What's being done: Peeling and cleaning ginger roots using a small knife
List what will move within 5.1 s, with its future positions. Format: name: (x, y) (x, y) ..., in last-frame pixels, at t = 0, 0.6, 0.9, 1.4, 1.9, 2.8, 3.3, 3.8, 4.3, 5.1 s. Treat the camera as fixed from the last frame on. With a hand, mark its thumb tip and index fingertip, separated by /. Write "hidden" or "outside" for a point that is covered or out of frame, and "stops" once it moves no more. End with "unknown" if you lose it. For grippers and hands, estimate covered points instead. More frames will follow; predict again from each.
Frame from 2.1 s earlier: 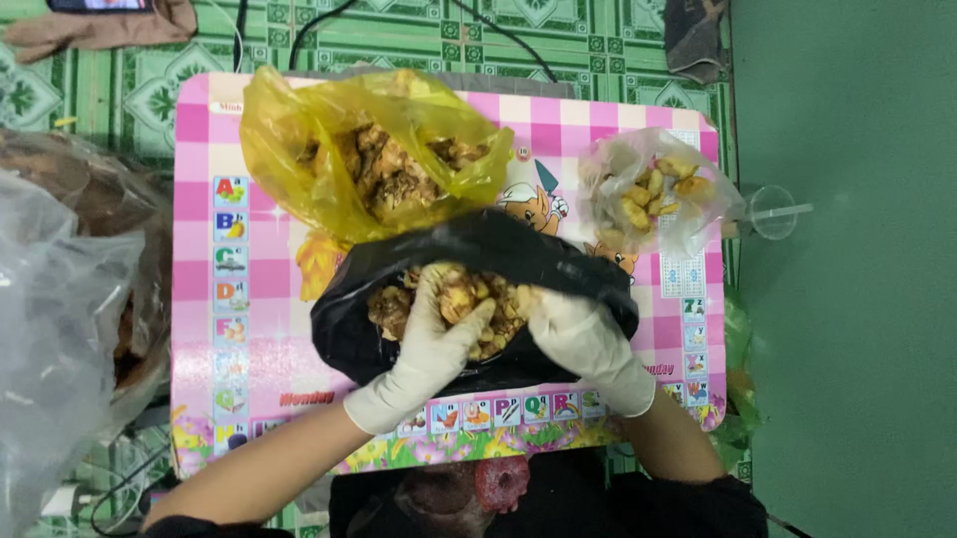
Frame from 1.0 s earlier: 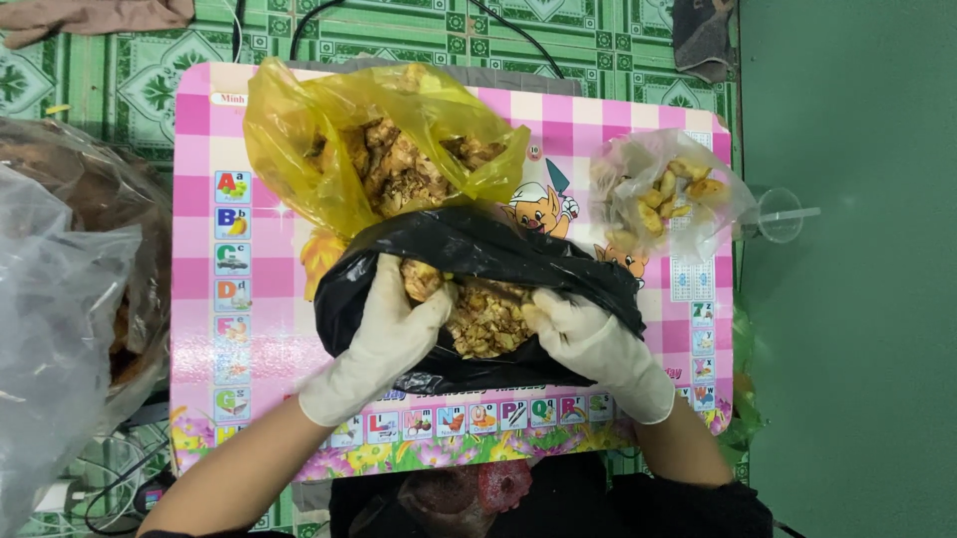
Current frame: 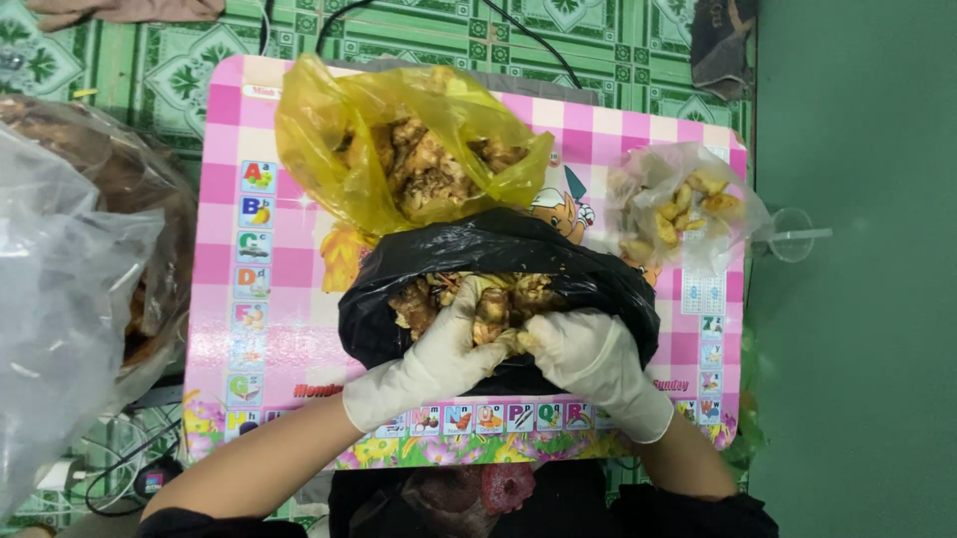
small knife: (516, 332) (515, 328) (514, 327) (514, 324) (539, 302) (517, 311) (515, 302) (514, 303) (508, 302) (508, 310)
left hand: (511, 336)/(504, 297) (505, 330)/(498, 290) (511, 325)/(504, 290) (501, 330)/(501, 294) (518, 330)/(511, 283) (494, 303)/(509, 285) (467, 298)/(485, 288) (478, 292)/(495, 275) (482, 302)/(490, 282) (467, 283)/(467, 300)
right hand: (535, 344)/(544, 338) (541, 330)/(546, 337) (533, 307)/(548, 315) (534, 341)/(544, 336) (551, 313)/(554, 310) (537, 321)/(545, 334) (529, 309)/(540, 320) (532, 312)/(535, 318) stops

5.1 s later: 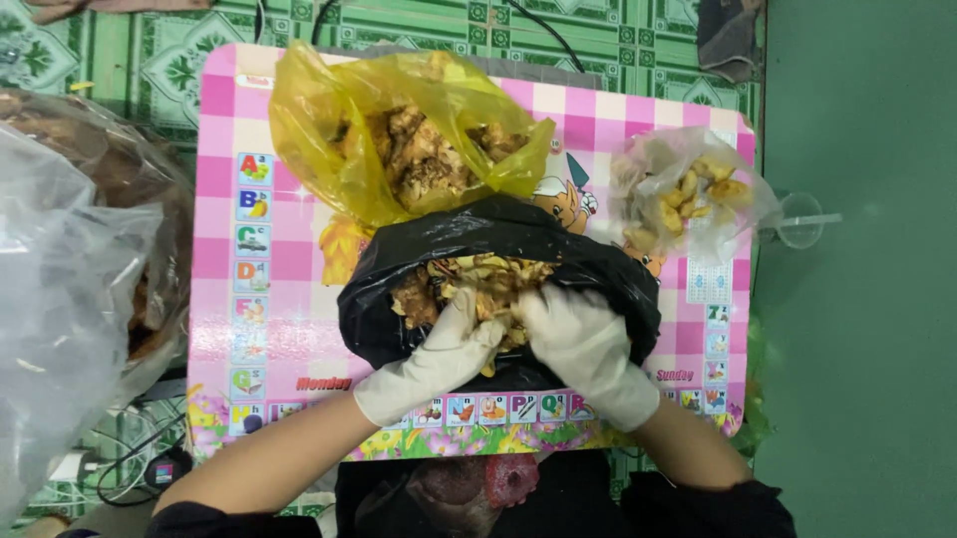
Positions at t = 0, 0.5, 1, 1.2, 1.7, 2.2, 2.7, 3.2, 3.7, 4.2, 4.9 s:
small knife: (513, 302) (523, 299) (522, 302) (514, 317) (515, 310) (520, 301) (483, 294) (484, 299) (475, 298) stops
left hand: (470, 275)/(471, 292) (512, 325)/(507, 271) (507, 322)/(514, 282) (504, 319)/(512, 283) (504, 314)/(515, 294) (483, 298)/(496, 277) (495, 292)/(497, 264) (511, 327)/(525, 300) (522, 327)/(537, 307) (515, 322)/(518, 320) (507, 312)/(510, 302)
right hand: (539, 304)/(535, 308) (540, 304)/(545, 304) (541, 300)/(548, 313) (533, 320)/(542, 332) (530, 323)/(542, 329) (539, 300)/(546, 311) (534, 319)/(516, 267) (523, 323)/(505, 265) (529, 320)/(525, 309) (524, 331)/(528, 320) (528, 326)/(507, 301)

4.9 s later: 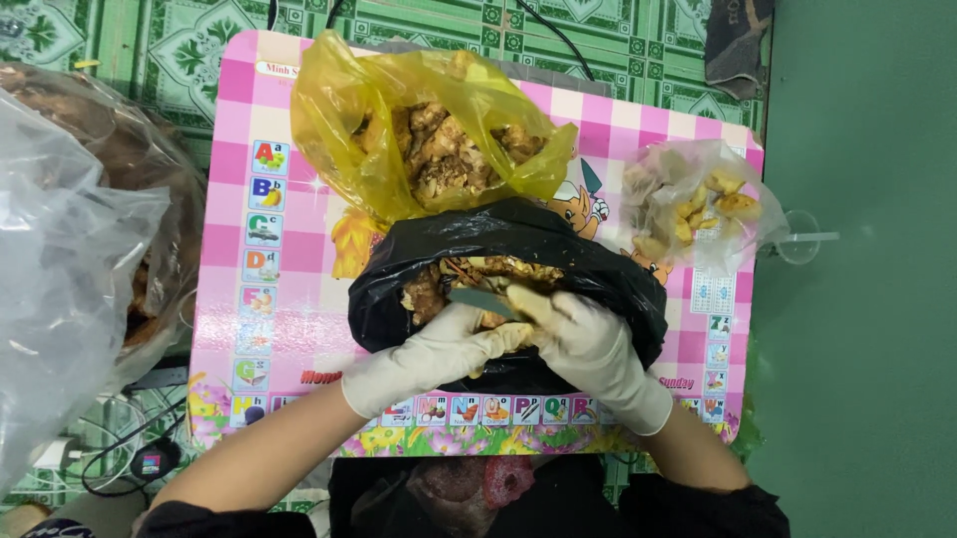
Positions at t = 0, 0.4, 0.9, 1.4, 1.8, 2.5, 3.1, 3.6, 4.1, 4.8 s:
knobby ginger root: (495, 317) (508, 316) (508, 313) (508, 311) (508, 307) (509, 316) (511, 306) (507, 313) (509, 305) (500, 303)
small knife: (487, 302) (501, 293) (500, 302) (500, 296) (509, 285) (509, 304) (542, 292) (507, 304) (555, 294) (529, 299)
left hand: (519, 312)/(522, 302) (534, 326)/(536, 311) (533, 326)/(535, 303) (539, 325)/(538, 295) (537, 327)/(537, 293) (535, 331)/(533, 291) (534, 337)/(530, 291) (531, 341)/(526, 288) (535, 344)/(529, 285) (493, 292)/(516, 271)
right hand: (540, 326)/(521, 301) (535, 313)/(524, 275) (537, 324)/(520, 273) (540, 315)/(522, 276) (539, 308)/(531, 273) (550, 322)/(532, 276) (542, 302)/(535, 276) (541, 330)/(529, 281) (569, 308)/(560, 280) (557, 324)/(553, 293)

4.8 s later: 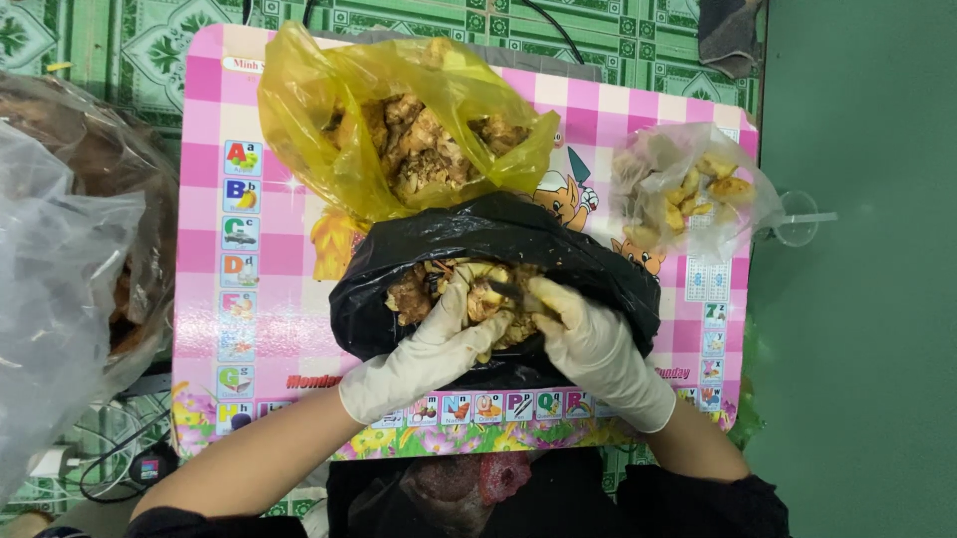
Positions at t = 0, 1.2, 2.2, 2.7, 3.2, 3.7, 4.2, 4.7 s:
knobby ginger root: (486, 300) (491, 309) (493, 300) (497, 298) (502, 313) (484, 306) stops
small knife: (516, 294) (505, 300) (519, 294) (527, 295) (535, 304) (520, 312) (513, 303) (519, 296)
left hand: (478, 290)/(502, 266) (468, 286)/(489, 274) (469, 287)/(500, 296) (482, 299)/(513, 276) (548, 363)/(531, 283) (510, 340)/(500, 275) (520, 313)/(500, 274) (505, 322)/(495, 289)
right hand: (545, 319)/(541, 288) (528, 322)/(543, 330) (538, 322)/(540, 312) (548, 312)/(553, 311) (549, 319)/(552, 306) (541, 334)/(544, 325) stops

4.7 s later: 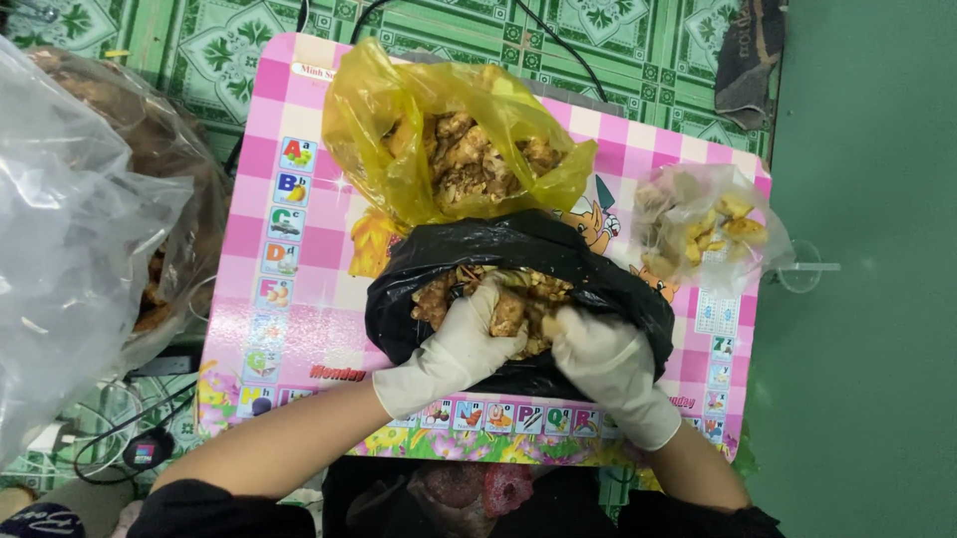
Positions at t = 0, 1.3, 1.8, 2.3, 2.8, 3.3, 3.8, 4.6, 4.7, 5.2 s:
small knife: (540, 309) (515, 331) (520, 323) (538, 309) (521, 320) (517, 327) (533, 316) (535, 308) (529, 318) (536, 310)
left hand: (527, 332)/(519, 300) (536, 329)/(531, 305) (531, 331)/(530, 290) (534, 334)/(530, 288) (528, 324)/(520, 281) (528, 331)/(529, 287) (525, 322)/(529, 313) (524, 330)/(527, 316) (528, 327)/(528, 322) (517, 335)/(525, 294)
right hand: (554, 334)/(563, 334) (539, 346)/(548, 351) (537, 349)/(547, 349) (551, 327)/(560, 333) (541, 337)/(556, 346) (539, 341)/(551, 351) (541, 332)/(557, 344) (544, 331)/(556, 334) (542, 341)/(554, 345) (553, 331)/(565, 334)

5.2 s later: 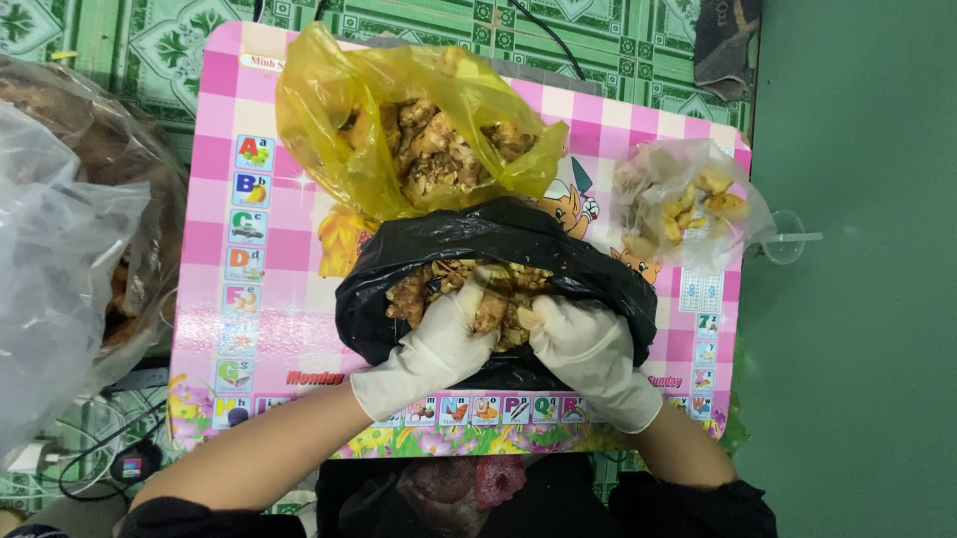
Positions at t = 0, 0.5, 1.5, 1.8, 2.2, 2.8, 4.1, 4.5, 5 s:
small knife: (516, 300) (504, 307) (479, 334) (478, 320) (484, 316) (493, 308) (521, 297) (510, 312) (511, 309)
left hand: (497, 327)/(504, 284) (506, 308)/(508, 304) (506, 272)/(509, 281) (496, 271)/(491, 282) (502, 273)/(496, 287) (496, 286)/(489, 295) (510, 319)/(508, 296) (506, 330)/(516, 286) (501, 328)/(509, 282)
right hand: (534, 321)/(546, 323) (527, 326)/(538, 335) (518, 327)/(524, 320) (523, 322)/(531, 316) (522, 309)/(531, 303) (519, 311)/(537, 308) (534, 313)/(546, 317) (527, 327)/(540, 333) (526, 333)/(537, 328)

